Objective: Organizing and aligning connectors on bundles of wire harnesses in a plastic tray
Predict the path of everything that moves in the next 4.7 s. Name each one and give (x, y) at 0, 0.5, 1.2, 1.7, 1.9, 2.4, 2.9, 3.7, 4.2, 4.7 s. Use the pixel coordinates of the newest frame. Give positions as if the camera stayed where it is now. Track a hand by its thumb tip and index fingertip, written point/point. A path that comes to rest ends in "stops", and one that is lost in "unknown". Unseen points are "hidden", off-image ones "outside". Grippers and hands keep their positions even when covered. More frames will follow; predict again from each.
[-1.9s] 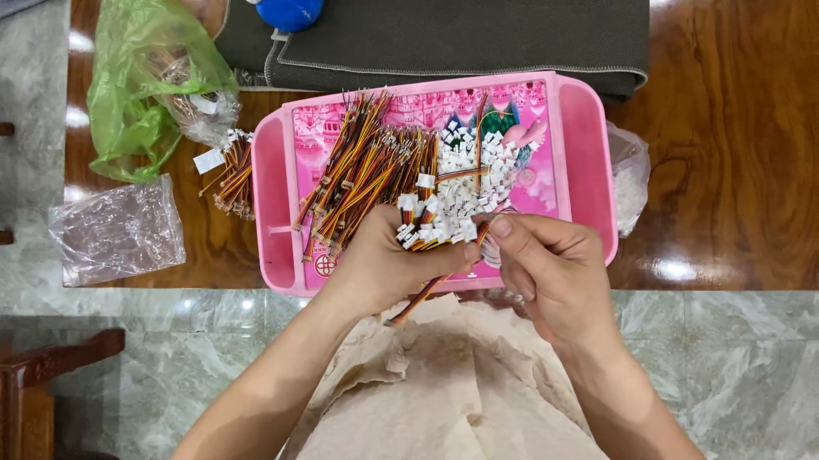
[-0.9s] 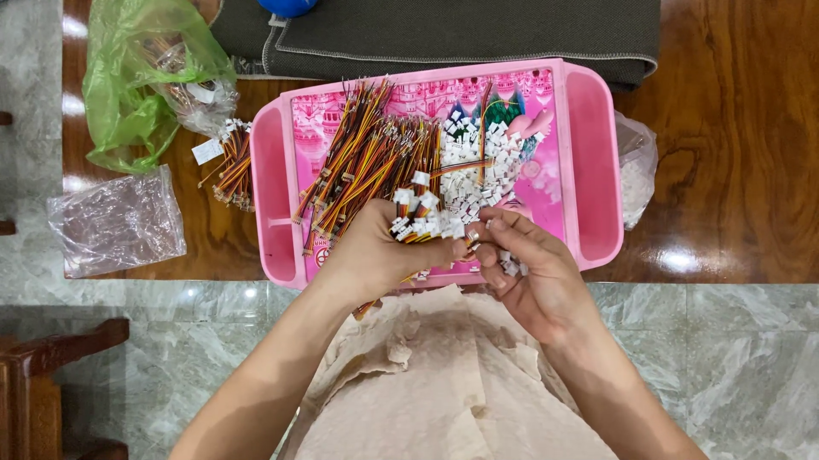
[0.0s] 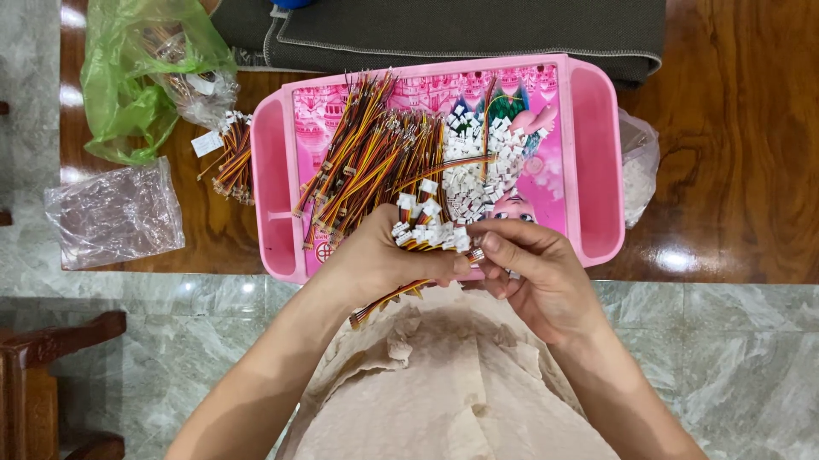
bundle of wires with white connectors: (422, 229) (427, 231) (434, 233) (439, 233) (446, 233) (434, 233) (426, 219) (436, 222) (435, 223) (339, 188)
red, yellow and black wire harness: (412, 285) (403, 285) (398, 281) (398, 280) (346, 308) (366, 291) (386, 274) (439, 254) hidden hidden
left hand: (471, 274)/(455, 274) (470, 276)/(450, 278) (457, 279)/(440, 277) (452, 274)/(438, 270) (454, 266)/(440, 270) (442, 256)/(424, 261) (451, 244)/(448, 254) (442, 241)/(432, 244) (436, 242)/(433, 236) (383, 192)/(375, 222)
right hand: (488, 243)/(477, 229) (493, 259)/(483, 238) (487, 270)/(481, 251) (482, 266)/(479, 249) (478, 259)/(478, 243) (467, 253)/(468, 237) (470, 248)/(466, 236) (466, 244)/(464, 229) (460, 244)/(459, 233) (489, 161)/(489, 153)

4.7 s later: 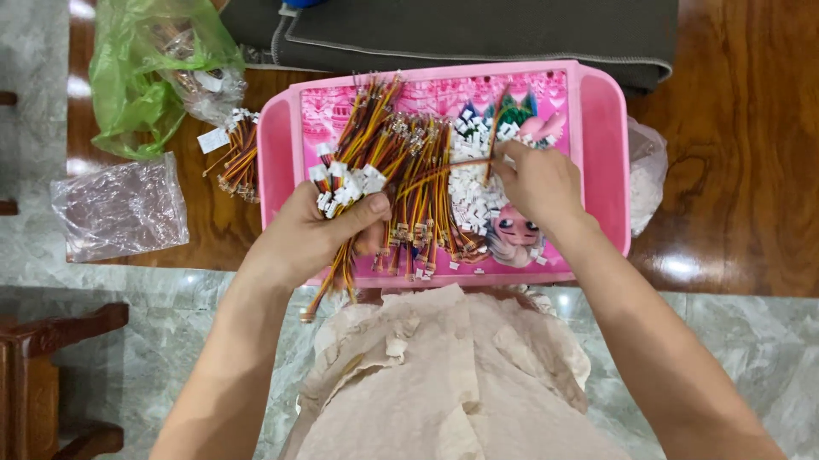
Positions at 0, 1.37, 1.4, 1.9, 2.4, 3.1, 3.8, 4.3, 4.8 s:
bundle of wires with white connectors: (346, 194) (391, 225) (391, 226) (409, 247) (360, 166) (419, 220) (419, 217) (408, 216) (423, 229)
red, yellow and black wire harness: (449, 166) (446, 195) (445, 196) (462, 178) (431, 224) (422, 281) (388, 304) (383, 284) (403, 293)
handful of small white connectors: hidden hidden hidden hidden hidden hidden (513, 257) (513, 256) (494, 270)
left hand: (389, 200)/(380, 229) (442, 244)/(438, 243) (443, 244)/(438, 244) (469, 244)/(453, 255) (432, 171)/(430, 173) (486, 243)/(469, 249) (473, 239)/(454, 263) (459, 238)/(440, 253) (476, 265)/(458, 278)
right hand: (495, 168)/(495, 160) (466, 274)/(441, 261) (464, 273)/(439, 262) (461, 266)/(462, 272) (435, 308)/(437, 315) (494, 215)/(480, 219) (504, 222)/(479, 192) (499, 238)/(484, 219) (474, 243)/(468, 242)

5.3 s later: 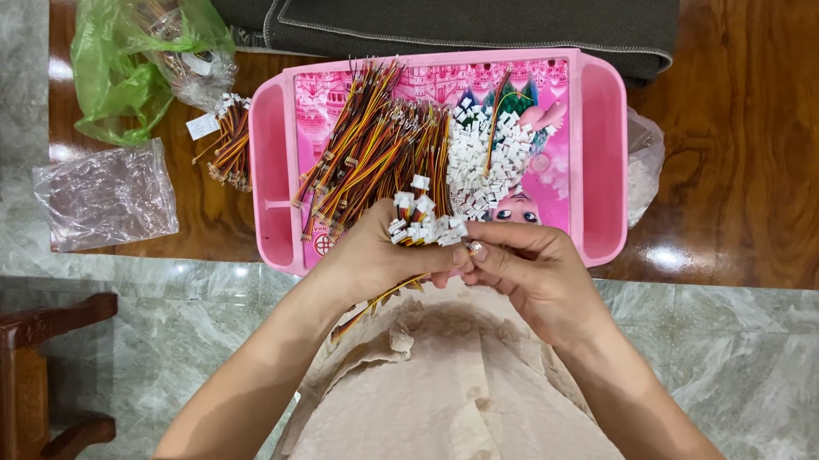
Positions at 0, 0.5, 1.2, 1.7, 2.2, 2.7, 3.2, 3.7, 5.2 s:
bundle of wires with white connectors: (422, 222) (425, 222) (429, 231) (434, 233) (431, 227) (422, 220) (433, 231) (375, 191) (381, 166)
red, yellow and black wire harness: (397, 286) (376, 293) (375, 302) (362, 298) (331, 305) (330, 298) hidden hidden hidden
red, yellow and black wire harness: hidden hidden hidden hidden hidden hidden hidden (447, 189) (437, 220)
left hand: (472, 265)/(450, 280) (469, 274)/(455, 276) (464, 281)/(447, 284) (452, 276)/(435, 297) (449, 256)/(435, 266) (445, 250)/(437, 257) (440, 259)/(432, 254) (404, 212)/(414, 215) (440, 168)/(428, 176)
right hand: (474, 248)/(466, 231) (489, 259)/(477, 238) (483, 264)/(475, 248) (466, 264)/(465, 249) (471, 252)/(470, 237) (467, 250)/(464, 235) (460, 249)/(459, 235) (466, 222)/(462, 225) (431, 302)/(431, 295)

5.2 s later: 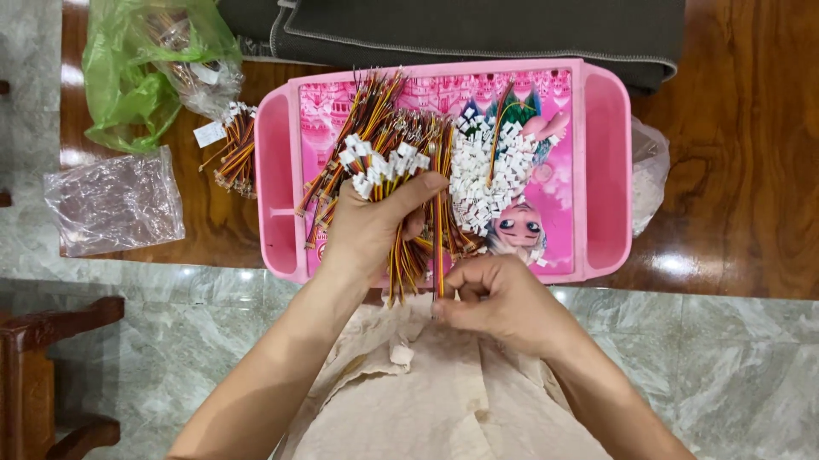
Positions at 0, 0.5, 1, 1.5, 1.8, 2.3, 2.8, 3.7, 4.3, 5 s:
bundle of wires with white connectors: (383, 176) (430, 220) (419, 220) (415, 227) (417, 234) (428, 241) (431, 233) (433, 225) (436, 231) (429, 239)
red, yellow and black wire harness: (439, 230) (433, 277) (468, 244) (457, 251) (463, 252) (465, 261) (463, 262) (460, 262) (460, 265) (455, 270)
handful of small white connectors: hidden (493, 247) (504, 263) (501, 263) (511, 283) (515, 290) (515, 261) (517, 265) (510, 265) (499, 262)
left hand: (442, 178)/(430, 186) (485, 238)/(460, 251) (466, 244)/(451, 247) (455, 249)/(435, 261) (454, 258)/(432, 269) (464, 272)/(446, 277) (450, 269)/(436, 274) (451, 270)/(437, 267) (454, 281)/(434, 271) (440, 268)/(431, 273)
right hand: (433, 312)/(433, 304) (492, 211)/(485, 205) (497, 247)/(476, 214) (509, 235)/(469, 218) (492, 236)/(477, 233) (490, 263)/(479, 246) (489, 269)/(481, 251) (482, 274)/(483, 254) (479, 276)/(477, 260) (466, 270)/(464, 255)

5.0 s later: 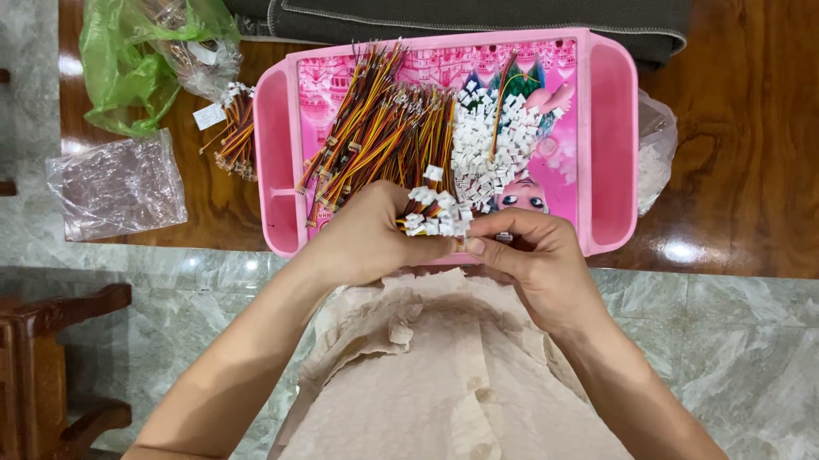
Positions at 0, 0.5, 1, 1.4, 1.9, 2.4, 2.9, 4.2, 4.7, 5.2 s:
bundle of wires with white connectors: (433, 212) (416, 204) (430, 216) (436, 207) (350, 163) (411, 194) (385, 147) (423, 179) (423, 187) (432, 196)
red, yellow and black wire harness: (459, 244) (398, 267) hidden hidden hidden hidden hidden hidden hidden hidden
red, yellow and black wire harness: hidden hidden hidden hidden hidden (458, 177) (445, 195) (409, 243) (408, 256) (402, 266)
handful of small white connectors: (504, 236) (504, 234) (504, 232) (500, 229) hidden hidden hidden (506, 226) (524, 247) hidden
left hand: (444, 241)/(435, 247) (448, 232)/(434, 235) (450, 251)/(432, 247) (444, 232)/(430, 233) (395, 175)/(377, 196) (459, 205)/(443, 234) (447, 158)/(438, 160) (475, 208)/(461, 214) (467, 228)/(454, 226) (470, 253)/(451, 253)
right hand: (470, 244)/(468, 229) (470, 244)/(467, 228) (468, 237)/(469, 222) (462, 229)/(461, 214) (434, 232)/(454, 230) (472, 222)/(479, 229) (444, 256)/(453, 262) (501, 197)/(484, 178) (502, 212)/(482, 201) (493, 235)/(486, 215)

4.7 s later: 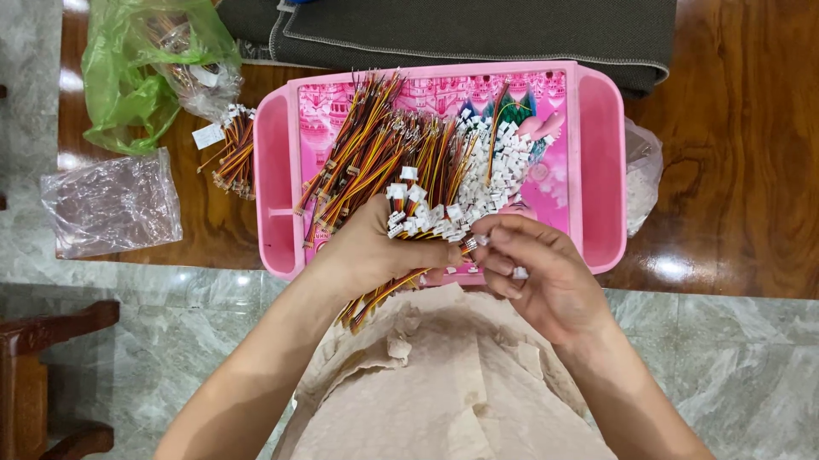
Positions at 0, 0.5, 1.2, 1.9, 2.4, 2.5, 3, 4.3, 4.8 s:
bundle of wires with white connectors: (420, 215) (429, 223) (437, 244) (419, 245) (422, 243) (427, 234) (323, 189) (383, 167) (434, 221)
red, yellow and black wire harness: (404, 280) (398, 290) (351, 317) (450, 274) hidden hidden hidden hidden hidden
red, yellow and black wire harness: hidden hidden hidden hidden hidden hidden hidden (440, 198) (431, 286)
handful of small white connectors: (517, 271) hidden hidden (508, 271) (496, 267) hidden hidden hidden hidden
left hand: (463, 254)/(450, 253) (465, 278)/(446, 278) (452, 295)/(430, 300) (442, 277)/(425, 287) (432, 268)/(422, 281) (427, 268)/(417, 276) (371, 217)/(370, 204) (452, 186)/(429, 183) (484, 254)/(463, 256)
right hand: (496, 237)/(477, 227) (487, 260)/(480, 240) (478, 278)/(473, 258) (466, 273)/(467, 254) (459, 263)/(460, 249) (453, 257)/(452, 246) (413, 238)/(423, 238) (440, 278)/(435, 278) (509, 217)/(495, 209)

